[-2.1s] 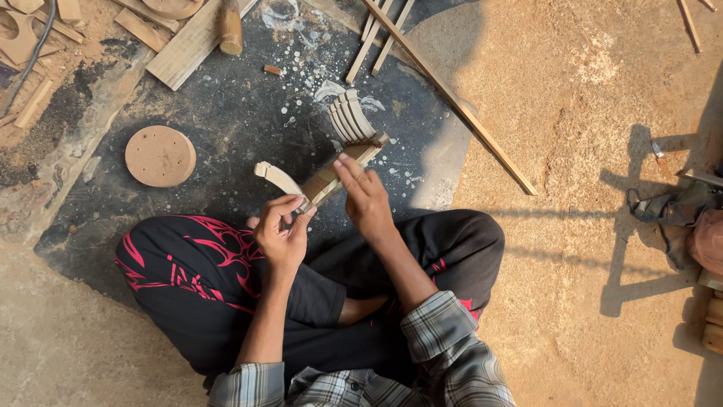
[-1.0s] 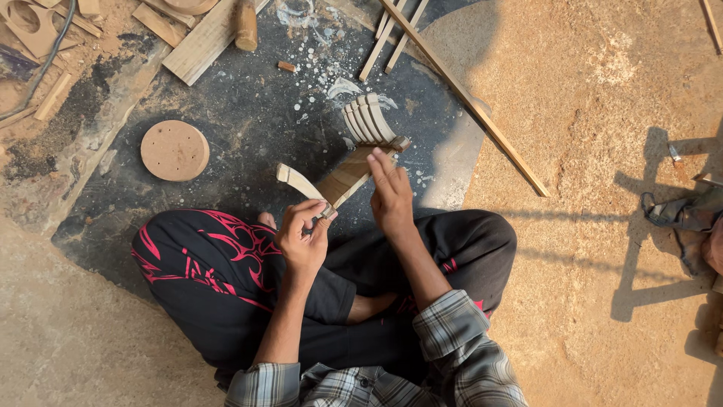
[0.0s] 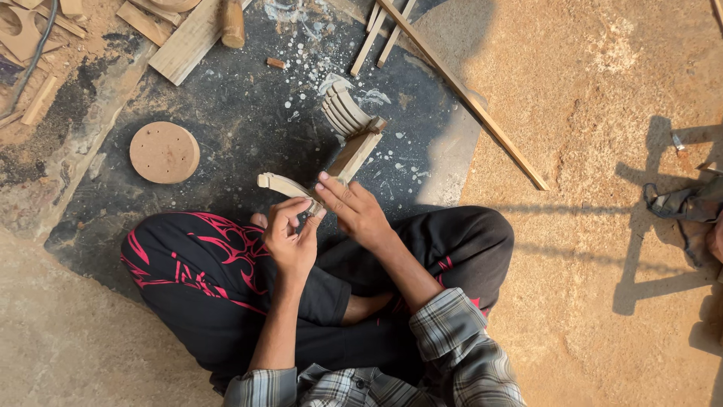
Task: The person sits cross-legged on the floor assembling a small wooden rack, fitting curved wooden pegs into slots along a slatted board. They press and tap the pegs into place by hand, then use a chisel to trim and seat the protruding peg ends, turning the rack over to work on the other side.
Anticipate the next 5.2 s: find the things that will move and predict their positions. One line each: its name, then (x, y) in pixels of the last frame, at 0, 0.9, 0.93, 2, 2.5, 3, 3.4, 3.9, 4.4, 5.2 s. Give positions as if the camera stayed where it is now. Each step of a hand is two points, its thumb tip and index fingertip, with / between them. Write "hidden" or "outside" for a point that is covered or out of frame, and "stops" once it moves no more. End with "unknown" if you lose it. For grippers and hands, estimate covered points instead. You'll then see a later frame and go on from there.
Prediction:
small wooden rack with curved pegs: (342, 162) (333, 164) (333, 165) (325, 166) (334, 159) (336, 157) (336, 168) (340, 170) stops
small folded piece of sandpaper: hidden hidden hidden (321, 147) (313, 168) (314, 168) (347, 130) (353, 132) (353, 135) (347, 150)
left hand: (325, 211)/(309, 201) (312, 202)/(292, 193) (311, 201)/(292, 192) (304, 198)/(288, 187) (305, 198)/(290, 190) (305, 199)/(292, 190) (321, 205)/(309, 201) (327, 210)/(316, 205) stops
right hand: (341, 205)/(320, 185) (383, 153)/(381, 149) (381, 152)/(379, 148) (339, 164)/(329, 133) (335, 178)/(322, 157) (315, 193)/(320, 173) (347, 142)/(350, 137) (362, 133)/(363, 127) (361, 141)/(365, 132) (356, 153)/(357, 145)

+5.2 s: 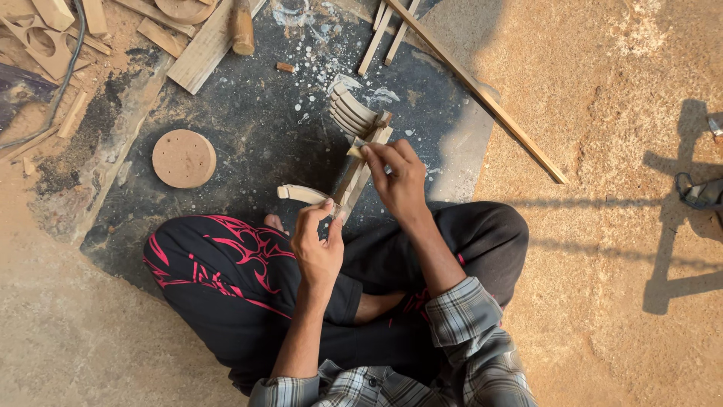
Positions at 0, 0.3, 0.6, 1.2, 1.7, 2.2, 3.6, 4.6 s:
small wooden rack with curved pegs: (350, 174) (358, 165) (356, 173) (366, 170) (371, 172) (368, 172) (358, 159) (355, 157)
small folded piece of sandpaper: (357, 149) (345, 181) hidden hidden hidden hidden (389, 180) (378, 191)
left hand: (339, 214)/(329, 206) (345, 217)/(337, 209) (347, 217)/(343, 211) (351, 215)/(353, 209) (360, 218)/(364, 214) (368, 220)/(367, 219) (343, 210)/(325, 191) (339, 207)/(319, 183)
right hand: (366, 152)/(367, 144) (355, 192)/(353, 180) (376, 166)/(384, 165) (384, 221)/(363, 191) (387, 221)/(372, 194) (389, 221)/(377, 195) (390, 198)/(397, 173) (381, 192)/(382, 188)

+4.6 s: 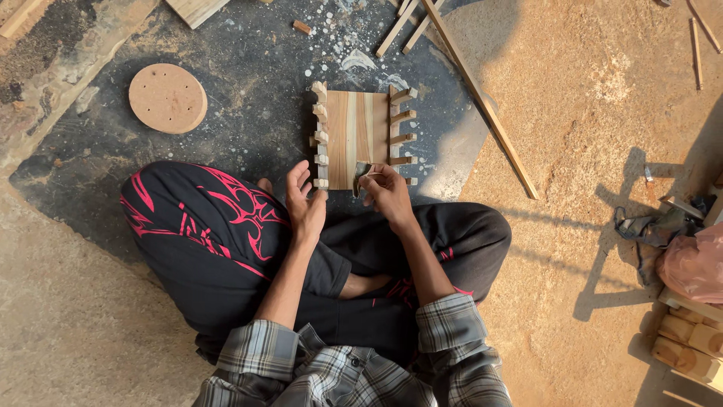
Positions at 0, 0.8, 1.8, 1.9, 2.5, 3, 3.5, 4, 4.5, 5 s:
small folded piece of sandpaper: (361, 177) (363, 177) (360, 176) (360, 178) (351, 182) (352, 185) (354, 187) (358, 169) (351, 153) (373, 145)
left hand: (322, 186)/(305, 158) (349, 194)/(347, 183) (348, 192)/(344, 180) (350, 193)/(346, 180) (350, 190)/(344, 181) (350, 193)/(344, 179) (341, 190)/(336, 174) (345, 176)/(324, 139) (344, 184)/(331, 149) (342, 183)/(328, 148)
right hand: (365, 179)/(365, 175) (368, 185)/(363, 160) (362, 177)/(361, 178) (364, 177)/(360, 178) (356, 184)/(352, 184) (361, 190)/(359, 183) (361, 191)/(365, 183) (360, 192)/(353, 170) (361, 173)/(356, 150) (370, 171)/(368, 150)

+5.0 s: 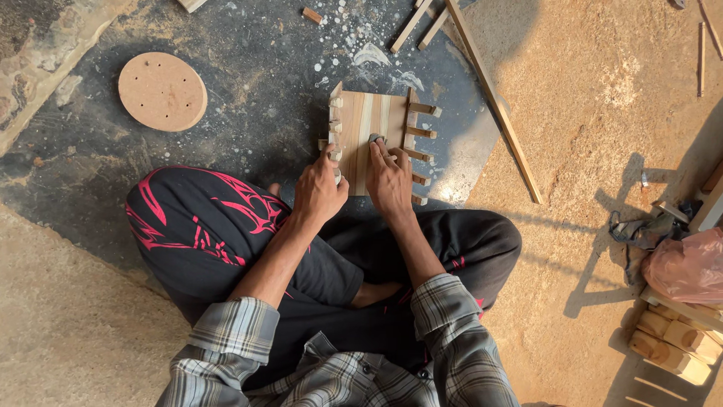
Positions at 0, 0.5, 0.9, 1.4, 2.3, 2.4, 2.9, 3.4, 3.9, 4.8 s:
small folded piece of sandpaper: (376, 139) (347, 151) (346, 109) (377, 91) (371, 107) (370, 108) (367, 117) (363, 136) (348, 143) (321, 159)
left hand: (343, 178)/(330, 142) (341, 178)/(327, 143) (344, 176)/(328, 139) (344, 180)/(328, 141) (344, 178)/(333, 143) (343, 177)/(330, 142) (344, 174)/(332, 139) (345, 161)/(323, 130) (314, 134)/(309, 147) (318, 159)/(318, 147)
right hand: (372, 166)/(371, 144) (346, 182)/(342, 152) (349, 141)/(341, 103) (371, 120)/(368, 79) (380, 115)/(403, 78) (374, 121)/(395, 81) (361, 145)/(363, 115) (361, 145)/(362, 128) (354, 137)/(354, 128) (329, 169)/(330, 157)

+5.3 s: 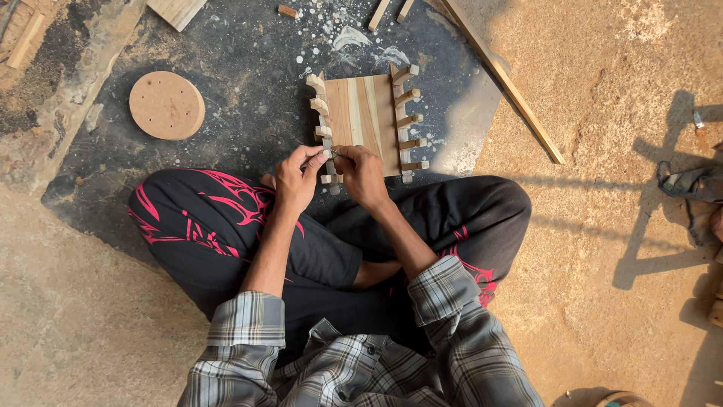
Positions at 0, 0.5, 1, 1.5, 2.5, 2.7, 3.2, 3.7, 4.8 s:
right hand: (338, 160)/(334, 152) (333, 156)/(334, 149) (332, 155)/(331, 153) (329, 154)/(328, 153) (326, 162)/(324, 146) (328, 166)/(325, 157) (327, 166)/(328, 151) (327, 161)/(326, 152) (325, 153)/(325, 145)

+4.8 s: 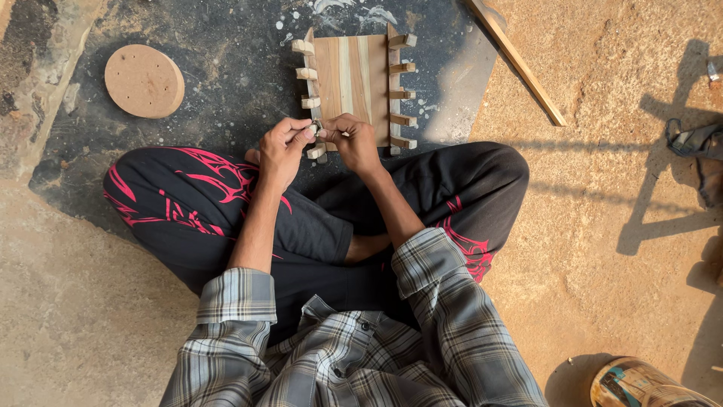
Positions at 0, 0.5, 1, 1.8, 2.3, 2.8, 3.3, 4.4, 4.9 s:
right hand: (315, 128)/(315, 119) (315, 134)/(311, 125) (320, 134)/(313, 125) (321, 142)/(315, 126) (311, 134)/(309, 122) (307, 132)/(305, 119) (310, 130)/(309, 115) (315, 122)/(310, 112) (315, 129)/(312, 109)

